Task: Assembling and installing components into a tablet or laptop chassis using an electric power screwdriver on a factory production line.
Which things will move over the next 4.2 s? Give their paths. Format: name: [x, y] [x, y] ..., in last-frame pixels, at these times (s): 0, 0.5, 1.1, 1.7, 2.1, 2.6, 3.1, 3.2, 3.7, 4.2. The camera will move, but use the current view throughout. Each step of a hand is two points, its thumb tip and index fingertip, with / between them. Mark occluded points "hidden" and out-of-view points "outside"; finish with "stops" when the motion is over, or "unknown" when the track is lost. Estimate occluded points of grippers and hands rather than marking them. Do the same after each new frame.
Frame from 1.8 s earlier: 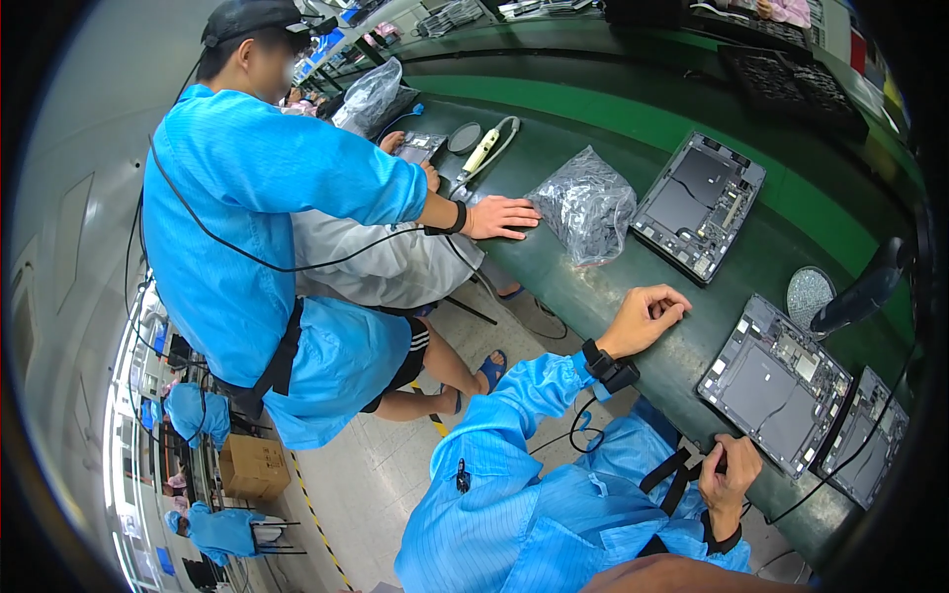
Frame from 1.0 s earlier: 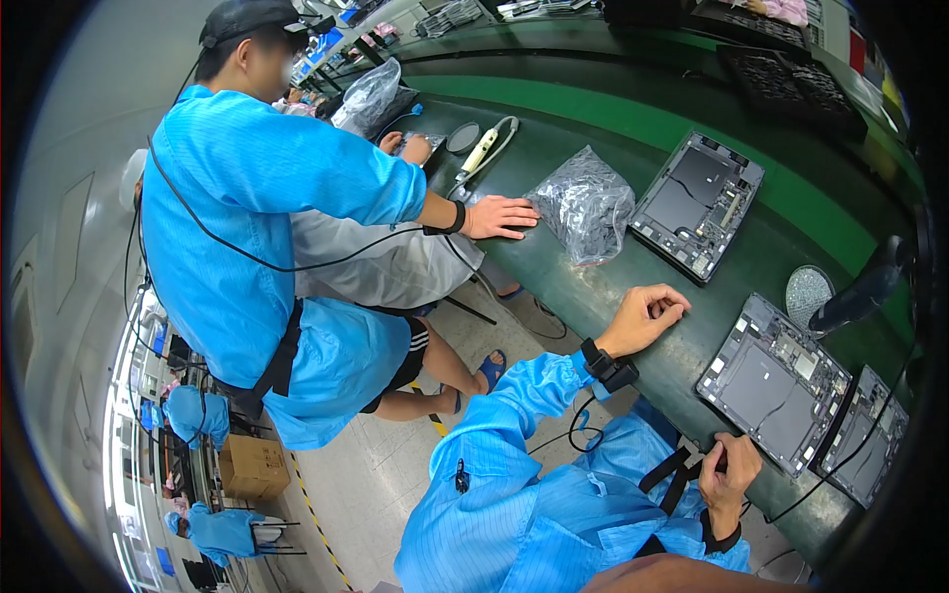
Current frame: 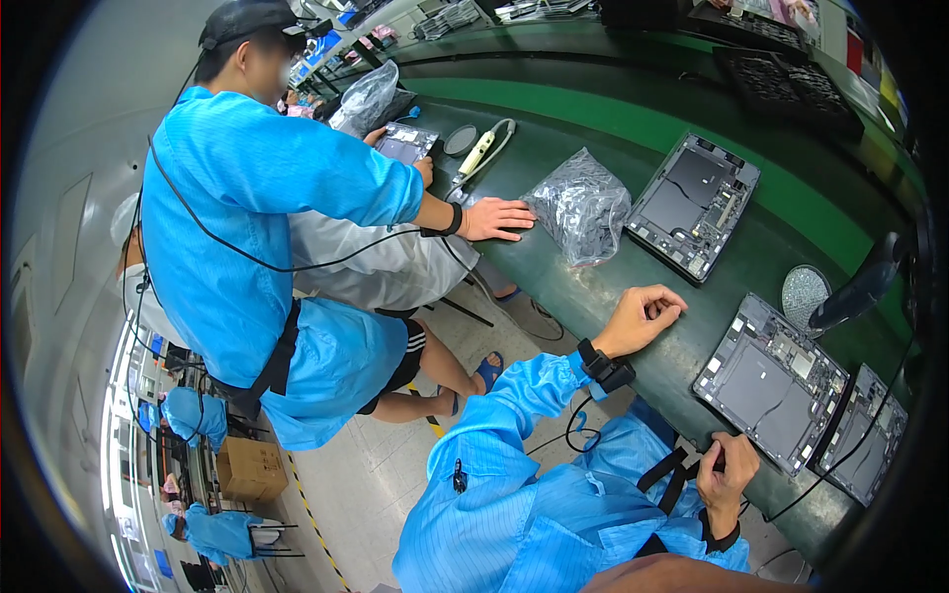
left hand: [678, 316]/[682, 313] [677, 319]/[682, 314] [690, 396]/[713, 376] [435, 590]/outside [573, 570]/[617, 591] [680, 331]/[692, 322] [602, 231]/[596, 217] [603, 237]/[596, 224] [602, 233]/[601, 230] [607, 242]/[603, 230]

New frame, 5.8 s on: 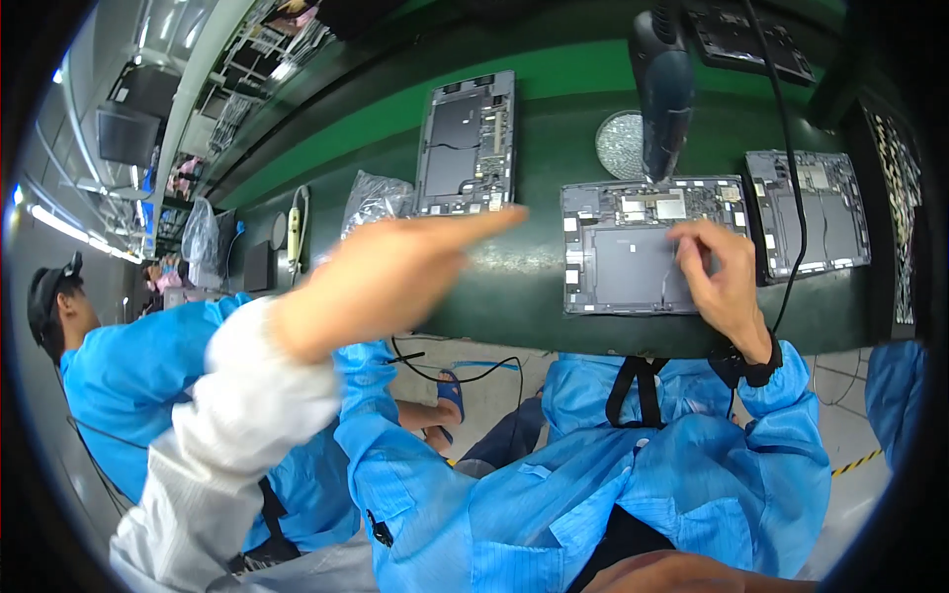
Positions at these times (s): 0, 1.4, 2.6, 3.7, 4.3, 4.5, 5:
small flat black tool: hidden hidden [692, 265] hidden [748, 215] [751, 218] [741, 220]
left hand: [461, 259]/[499, 208] [648, 288]/[658, 265] [641, 252]/[642, 233] [668, 229]/[681, 203] [666, 229]/[694, 210] [673, 227]/[706, 204] [661, 223]/[701, 204]
right hand: [688, 250]/[679, 243] [737, 255]/[734, 238] [678, 263]/[681, 247] [723, 222]/[724, 207] [722, 219]/[721, 203] [733, 219]/[727, 203] [721, 217]/[726, 211]

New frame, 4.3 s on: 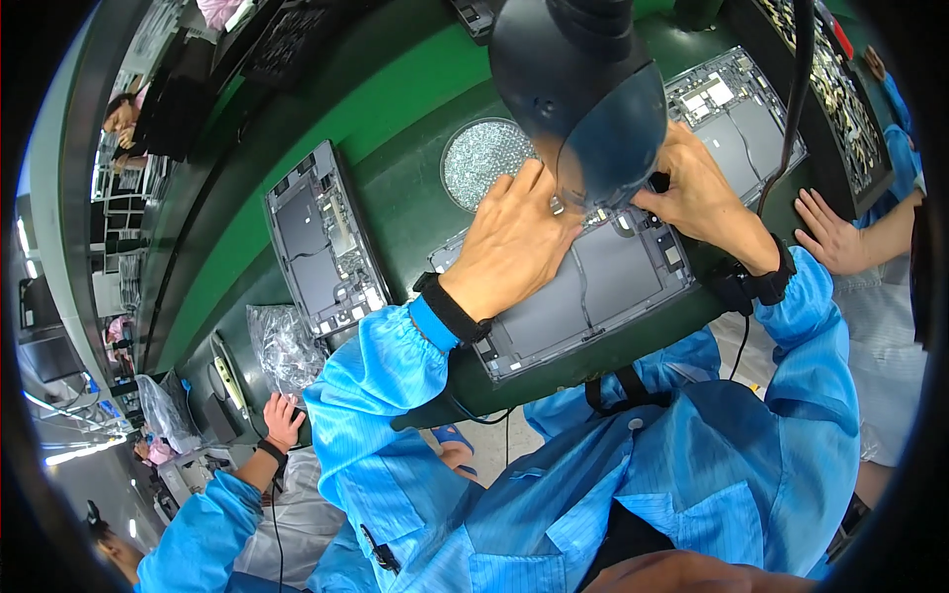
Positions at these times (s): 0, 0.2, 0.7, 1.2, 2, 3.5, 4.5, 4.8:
dark electric screwdriver: [583, 96] [583, 96] [583, 96] [583, 96] [474, 89] [711, 50] [742, 107] [683, 81]
small flat black tool: [658, 182] [663, 185] [651, 192] [637, 201] hidden hidden hidden hidden
left hand: [568, 238]/[592, 201] [574, 236]/[604, 194] [560, 235]/[597, 194] [553, 244]/[607, 204] [566, 240]/[603, 198] [428, 267]/[433, 242] [416, 237]/[420, 219] [417, 235]/[420, 216]
right hand: [628, 198]/[621, 182] [642, 195]/[629, 181] [627, 197]/[629, 189] [622, 200]/[622, 191] [479, 203]/[446, 57] [666, 70]/[619, 54] [664, 178]/[633, 123] [605, 200]/[590, 118]

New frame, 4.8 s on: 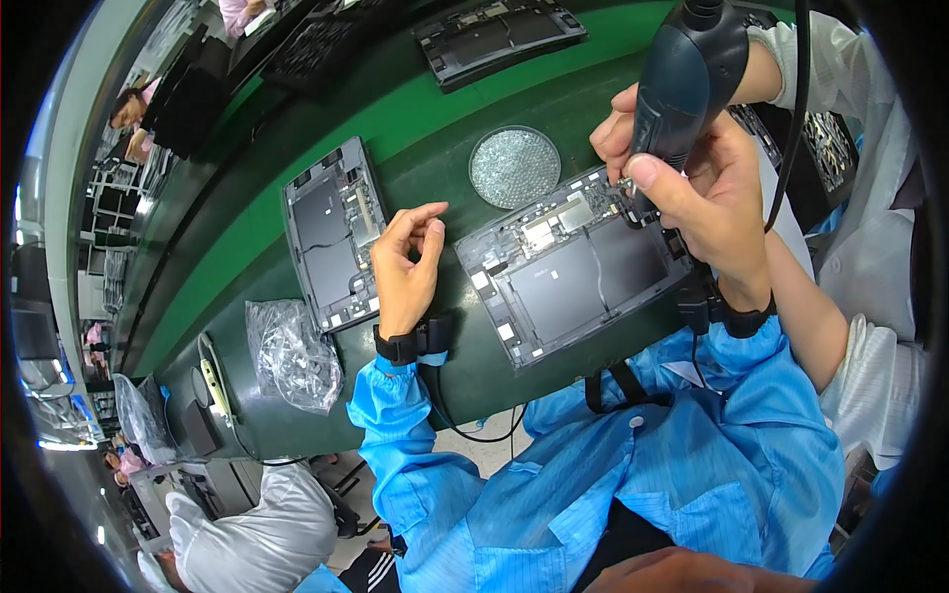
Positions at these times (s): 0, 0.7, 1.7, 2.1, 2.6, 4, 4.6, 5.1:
dark electric screwdriver: [685, 86] [693, 85] [684, 84] [640, 82] [574, 90] [637, 116] [642, 87] [579, 85]
open gray tablet chassis: [500, 40] [500, 40] [500, 40] [500, 40] [500, 40] [455, 44] [390, 54] [286, 218]
left hand: [441, 230]/[443, 213] [443, 230]/[447, 215] [445, 231]/[449, 216] [448, 231]/[452, 217] [394, 191]/[397, 175] [393, 54]/[401, 62] [324, 91]/[335, 93] [261, 279]/[271, 253]
right hand: [639, 162]/[623, 106] [639, 156]/[635, 98] [629, 161]/[626, 105] [593, 192]/[592, 109] [545, 205]/[541, 138] [599, 197]/[610, 166] [616, 189]/[617, 144] [579, 212]/[572, 169]

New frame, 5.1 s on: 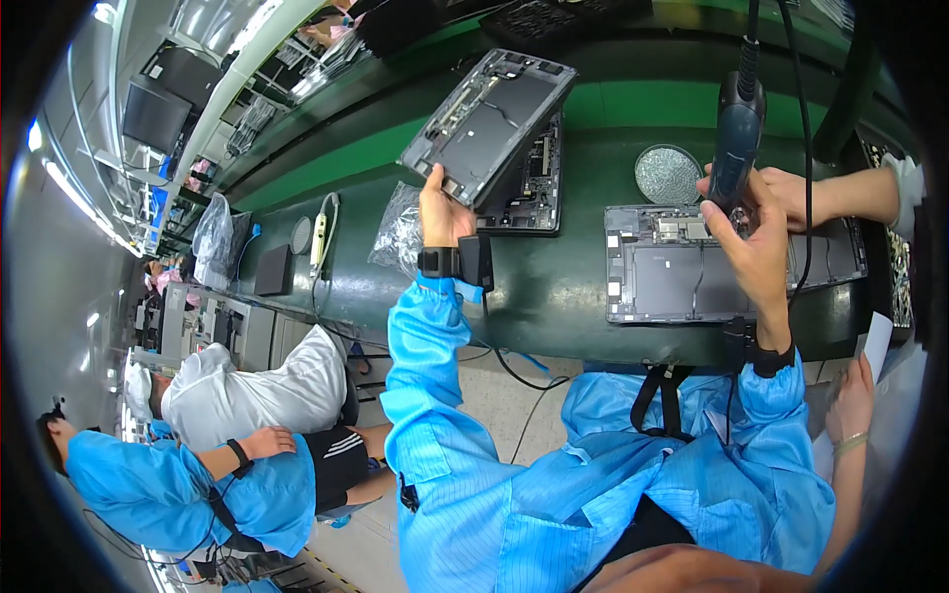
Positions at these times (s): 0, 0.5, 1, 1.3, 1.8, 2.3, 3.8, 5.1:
dark electric screwdriver: [737, 136] [746, 137] [747, 138] [757, 140] [756, 131] [759, 133] [699, 112] [699, 112]
open gray tablet chassis: [489, 126] [498, 149] [501, 154] [505, 153] [503, 158] [511, 156] stops
left hand: [437, 163]/[453, 150] [474, 193]/[481, 178] [481, 193]/[488, 181] [479, 207]/[496, 216] [468, 215]/[485, 237] [555, 247]/[563, 256] [595, 185]/[604, 197] [598, 185]/[607, 199]
right hand: [709, 209]/[714, 181] [715, 209]/[720, 183] [718, 212]/[725, 179] [726, 213]/[732, 180] [729, 207]/[736, 173] [732, 205]/[742, 164] [692, 357]/[694, 362] [692, 357]/[694, 361]

